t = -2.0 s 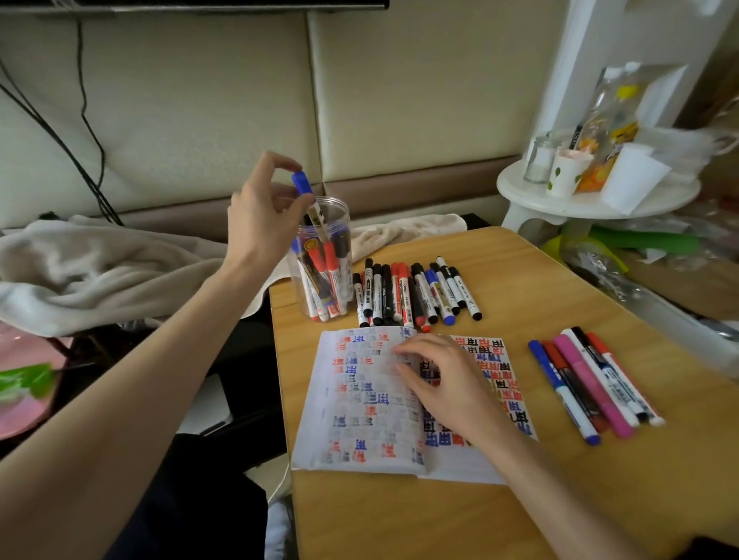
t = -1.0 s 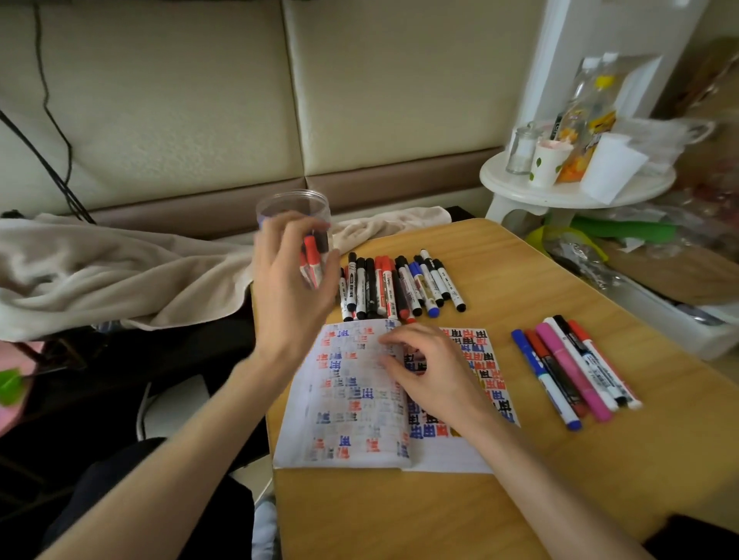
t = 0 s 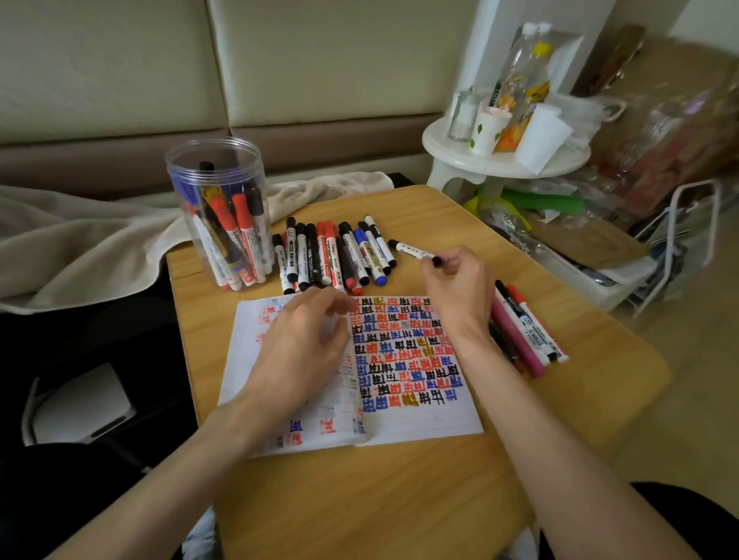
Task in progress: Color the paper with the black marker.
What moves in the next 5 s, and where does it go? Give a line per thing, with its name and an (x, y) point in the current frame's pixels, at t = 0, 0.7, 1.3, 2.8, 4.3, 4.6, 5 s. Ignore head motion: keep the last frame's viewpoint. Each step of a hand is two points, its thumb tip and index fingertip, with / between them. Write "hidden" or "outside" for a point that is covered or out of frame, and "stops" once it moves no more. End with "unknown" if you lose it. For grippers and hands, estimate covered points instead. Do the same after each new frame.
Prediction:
black-capped white marker: (416, 253) (447, 327) (472, 357) (528, 360) (524, 367) (520, 369) (526, 366)
left hand: (343, 316)/(356, 304) (412, 338)/(410, 312) (428, 363)/(422, 361) (385, 358)/(387, 353) (378, 374)/(386, 357) stops
right hand: (425, 257)/(434, 258) (503, 317)/(493, 320) (458, 342)/(443, 359) (495, 354)/(489, 358) (484, 373)/(489, 373) (482, 375)/(485, 378) (486, 372)/(491, 368)

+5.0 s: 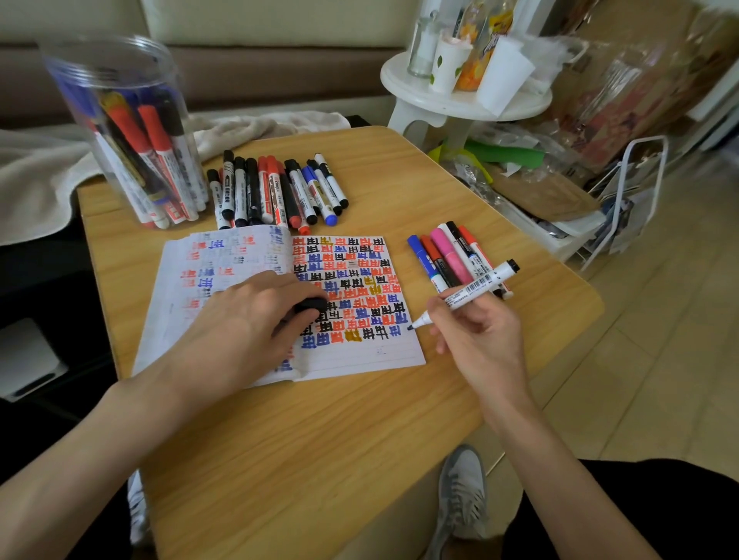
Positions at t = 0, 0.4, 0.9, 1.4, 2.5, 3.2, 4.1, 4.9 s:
black-capped white marker: (465, 294) (465, 300) (465, 301) (464, 302) (462, 285) (389, 268) (342, 274) (365, 254)
left hand: (318, 311)/(329, 294) (317, 310)/(329, 293) (315, 310)/(328, 292) (316, 313)/(327, 294) (322, 303)/(330, 279) (317, 285)/(321, 271) (297, 281)/(299, 270) (320, 269)/(325, 231)
right hand: (429, 305)/(435, 301) (429, 312)/(426, 307) (432, 317)/(427, 318) (429, 317)/(429, 313) (425, 296)/(421, 290) (364, 274)/(368, 266) (368, 271)/(364, 263) (375, 283)/(385, 274)

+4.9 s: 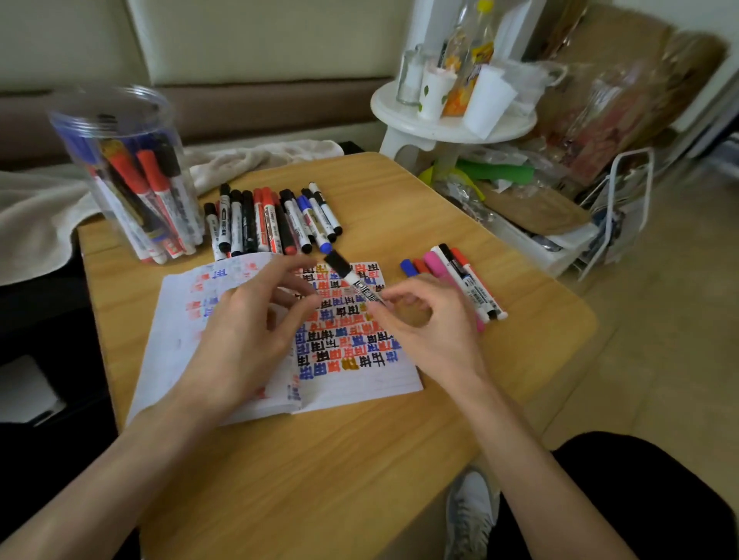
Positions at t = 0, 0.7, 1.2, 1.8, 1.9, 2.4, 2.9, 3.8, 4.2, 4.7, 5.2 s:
black-capped white marker: (359, 284) (427, 280) (422, 275) (421, 272) (420, 271) (421, 275) (422, 282) stops
red-capped black marker: (284, 229) (284, 229) (284, 229) (284, 229) (284, 229) (284, 229) (284, 229) (282, 225) (303, 203) (359, 272) (414, 277)
red-capped white marker: (479, 283) (479, 283) (479, 283) (471, 251) (470, 250) (485, 271) (504, 272) stops
left hand: (315, 300)/(319, 263) (316, 302)/(332, 277) (310, 299)/(327, 277) (305, 300)/(324, 281) (305, 300)/(324, 281) (295, 298)/(314, 278) (251, 288)/(263, 261) (252, 283)/(267, 259) (259, 279)/(272, 254) (327, 288)/(325, 287) (337, 296)/(335, 318)
right hand: (371, 310)/(380, 300) (420, 287)/(440, 247) (419, 281)/(439, 249) (425, 280)/(436, 261) (425, 280)/(436, 261) (416, 275)/(426, 257) (302, 268)/(315, 237) (290, 255)/(299, 235) (337, 205)/(344, 193) (386, 253)/(378, 264) (411, 276)/(403, 274)

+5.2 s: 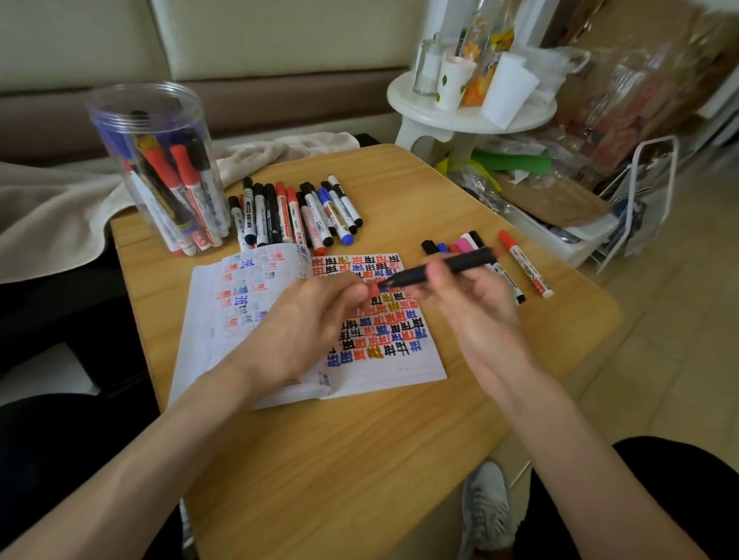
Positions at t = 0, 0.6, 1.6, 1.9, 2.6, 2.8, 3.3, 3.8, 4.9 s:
red-capped black marker: (439, 268) (491, 298) (482, 310) stops
left hand: (364, 286)/(361, 308) (369, 328)/(372, 307) stops
right hand: (436, 266)/(427, 265) (465, 307)/(463, 294) (448, 322)/(453, 314) (453, 319)/(458, 312) (448, 326)/(455, 318) (450, 325)/(459, 317) (450, 318)/(456, 311) (446, 323)/(454, 319) (453, 320)/(459, 316)

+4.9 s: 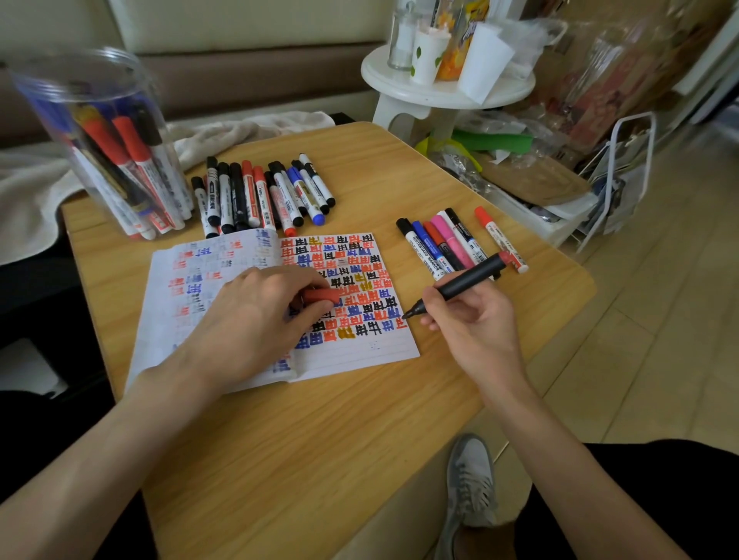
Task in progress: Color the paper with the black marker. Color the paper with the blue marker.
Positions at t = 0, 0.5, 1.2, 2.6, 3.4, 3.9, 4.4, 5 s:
red-capped black marker: (457, 285) (453, 278) (355, 262) (171, 156) (46, 28) (108, 86) hidden hidden
left hand: (336, 304)/(334, 291) (338, 299)/(342, 287) (312, 290)/(314, 272) (128, 136)/(136, 141) outside (71, 30)/(81, 23) (119, 92)/(83, 50) (149, 130)/(97, 68)
right hand: (426, 297)/(432, 292) (425, 286)/(428, 280) (340, 267)/(342, 264) (258, 262)/(251, 245) (236, 250)/(234, 231) stops

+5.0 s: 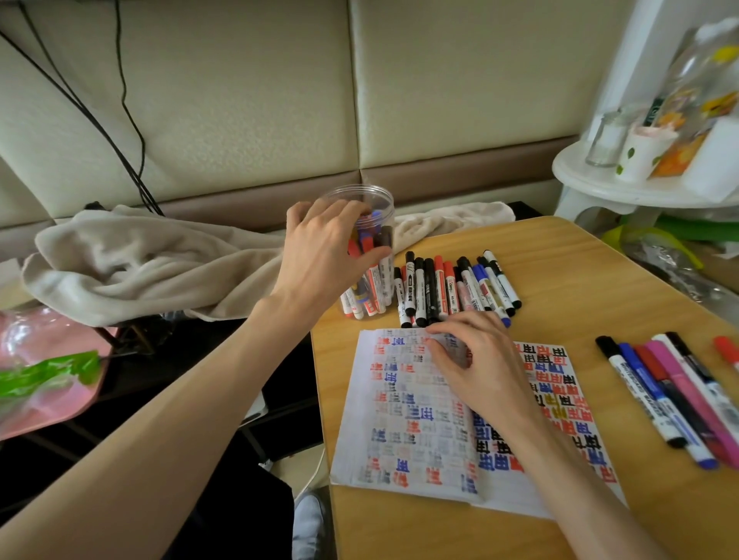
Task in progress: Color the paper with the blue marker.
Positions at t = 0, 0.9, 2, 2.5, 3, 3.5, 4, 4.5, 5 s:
blue-capped white marker: (490, 293) (490, 293) (495, 292) (530, 296) (557, 338) (593, 382) (588, 403) (569, 386) (577, 393)
left hand: (390, 248)/(366, 205) (406, 247)/(382, 204) (456, 340)/(453, 321) (479, 351)/(478, 322) (509, 363)/(513, 344) (535, 400)/(523, 420) (523, 414)/(529, 459) (531, 417)/(529, 406) (522, 398)/(514, 414)
right hand: (428, 346)/(429, 327) (431, 342)/(432, 323) (507, 309)/(517, 312) (550, 293)/(564, 283) (553, 341)/(545, 341) (569, 374)/(557, 397) (560, 407)/(551, 396) (549, 386)/(534, 389) (560, 383)/(539, 396)

